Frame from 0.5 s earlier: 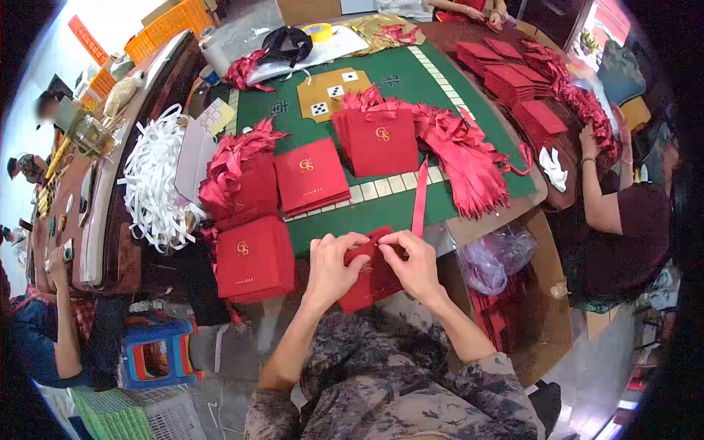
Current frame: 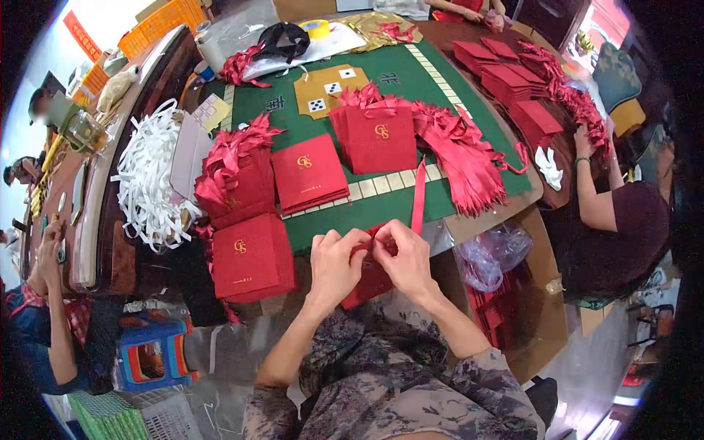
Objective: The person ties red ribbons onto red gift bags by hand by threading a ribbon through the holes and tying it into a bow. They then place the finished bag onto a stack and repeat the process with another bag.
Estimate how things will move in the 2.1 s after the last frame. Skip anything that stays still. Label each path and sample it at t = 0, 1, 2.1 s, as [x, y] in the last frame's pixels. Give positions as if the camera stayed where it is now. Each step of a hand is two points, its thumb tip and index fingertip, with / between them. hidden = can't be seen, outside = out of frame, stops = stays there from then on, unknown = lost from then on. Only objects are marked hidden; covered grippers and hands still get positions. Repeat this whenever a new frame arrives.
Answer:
red satin ribbon: [417, 212] [402, 244] [392, 252]
right hand: [378, 243]/[385, 237] [379, 232]/[384, 229] [386, 207]/[389, 209]

